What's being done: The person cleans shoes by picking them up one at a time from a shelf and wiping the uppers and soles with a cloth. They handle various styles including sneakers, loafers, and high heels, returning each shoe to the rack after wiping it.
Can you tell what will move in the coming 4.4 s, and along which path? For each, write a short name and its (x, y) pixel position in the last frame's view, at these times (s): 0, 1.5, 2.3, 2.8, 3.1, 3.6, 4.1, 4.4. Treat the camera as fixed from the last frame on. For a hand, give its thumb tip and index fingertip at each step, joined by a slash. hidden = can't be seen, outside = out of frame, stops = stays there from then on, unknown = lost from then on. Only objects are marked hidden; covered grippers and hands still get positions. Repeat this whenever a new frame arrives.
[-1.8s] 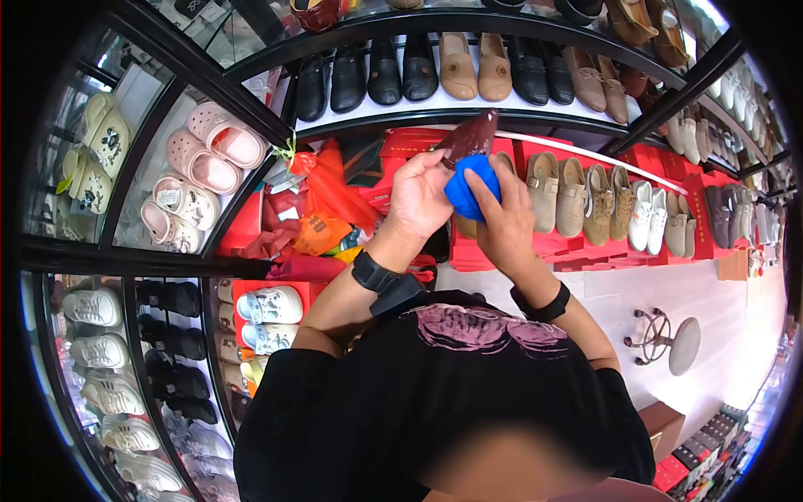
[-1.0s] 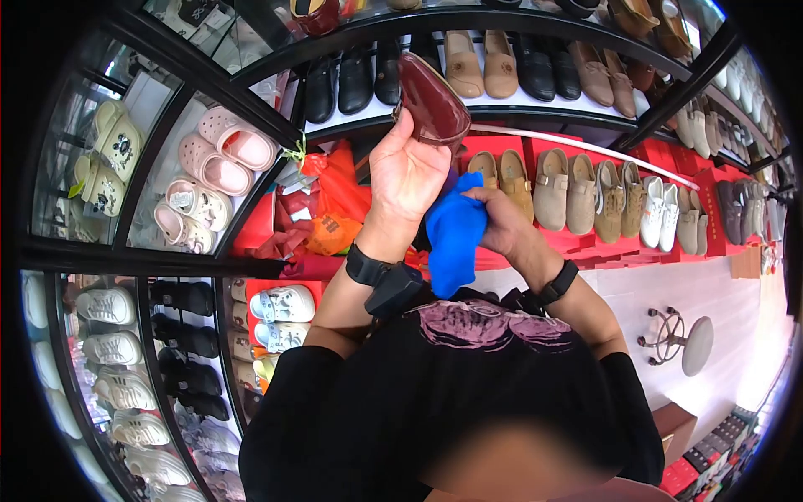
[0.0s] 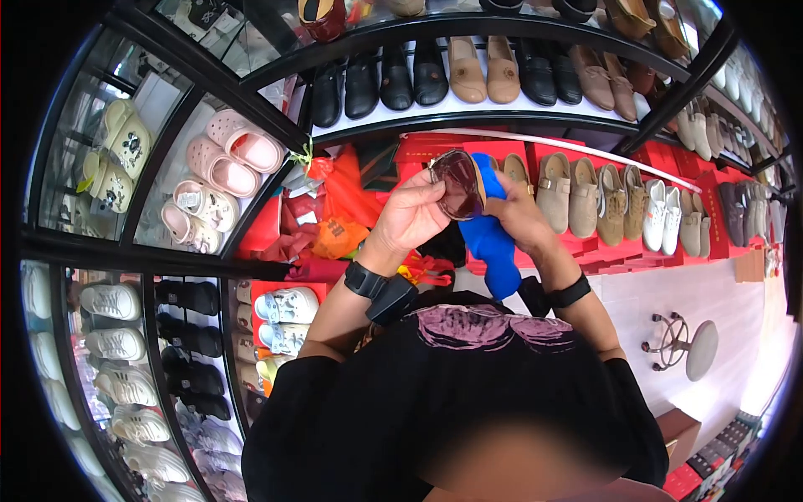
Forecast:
burgundy patent high-heeled shoe: (459, 184) (233, 2) (261, 20) hidden hidden hidden hidden hidden
blue cloth: (492, 238) (283, 85) (334, 119) (526, 212) (572, 245) (553, 269) (475, 337) (463, 354)
left hand: (437, 184)/(459, 160) outside (234, 3)/(246, 1) unknown
right hand: (480, 205)/(471, 181) (278, 49)/(260, 57) (334, 91)/(319, 91) (534, 202)/(524, 182) (580, 235)/(568, 218) (559, 270)/(545, 266) (480, 342)/(461, 327) (457, 355)/(445, 345)

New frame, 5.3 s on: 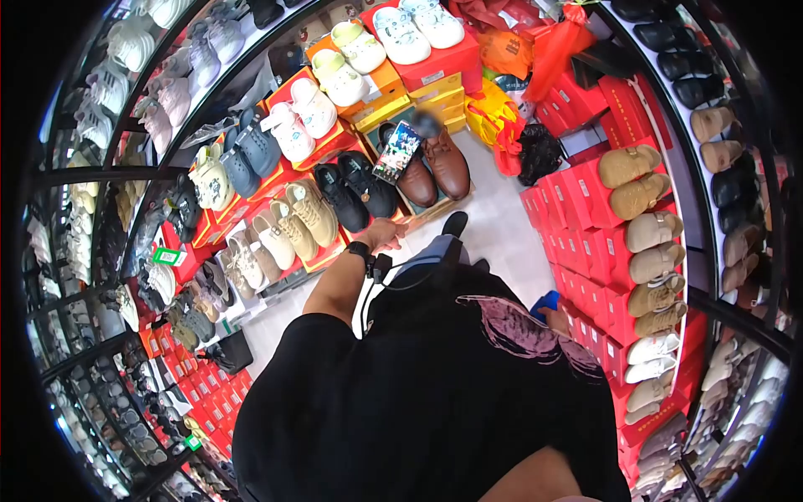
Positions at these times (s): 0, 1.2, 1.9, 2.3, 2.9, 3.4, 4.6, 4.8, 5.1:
blue cloth: (545, 305) (495, 247) (510, 281) (528, 251) (545, 272) (556, 278) (633, 188) (642, 165) (656, 109)
left hand: (408, 228)/(401, 237) (498, 250)/(507, 239) (523, 271)/(523, 278) (529, 232)/(536, 215) (561, 252)/(564, 221) (578, 270)/(578, 237) (616, 129)/(607, 131) (621, 99)/(613, 100) (644, 32)/(634, 27)
right hand: (538, 311)/(543, 305) (569, 233)/(540, 212) (572, 260)/(536, 235) (551, 244)/(530, 223) (573, 248)/(567, 238) (592, 248)/(579, 239) (654, 171)/(638, 167) (661, 146)/(646, 144) (673, 95)/(657, 93)

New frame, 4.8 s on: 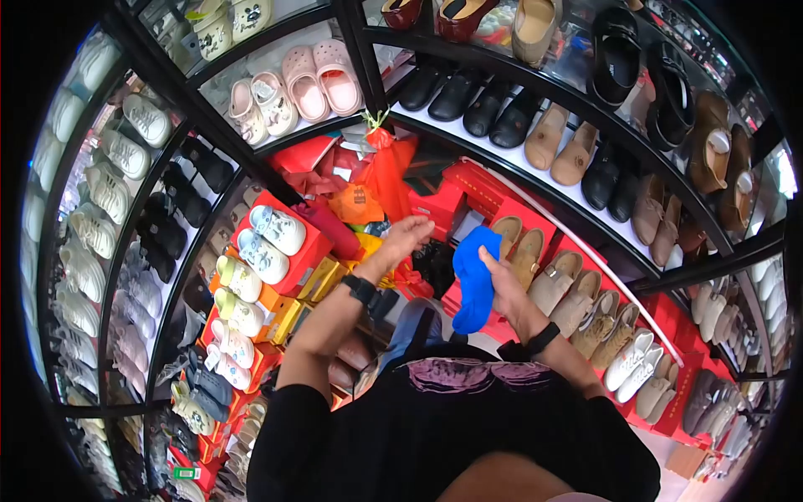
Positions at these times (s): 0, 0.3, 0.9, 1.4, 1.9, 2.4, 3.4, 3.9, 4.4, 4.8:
blue cloth: (474, 279) (462, 210) (409, 120) (418, 134) (483, 248) (522, 224) (556, 231) (498, 261) (504, 244) (466, 289)
black leather lace-up shoe: (422, 85) (422, 85) (420, 95) (411, 101) (461, 195) (475, 268) (509, 241) (502, 217) (494, 197) (482, 174)
left hand: (431, 223)/(431, 223) (427, 119)/(421, 117) (439, 69)/(439, 60) (433, 76)/(435, 66) (465, 191)/(460, 185) (469, 286)/(472, 281) (509, 219)/(528, 231) (469, 197)/(500, 210) (462, 192)/(490, 192) (449, 172)/(476, 166)
right hand: (482, 246)/(471, 252) (471, 178)/(460, 186) (422, 96)/(410, 105) (433, 112)/(417, 120) (504, 224)/(479, 220) (517, 228)/(530, 202) (553, 248)/(566, 214) (498, 279)/(499, 247) (499, 264)/(516, 230) (473, 262)/(461, 254)

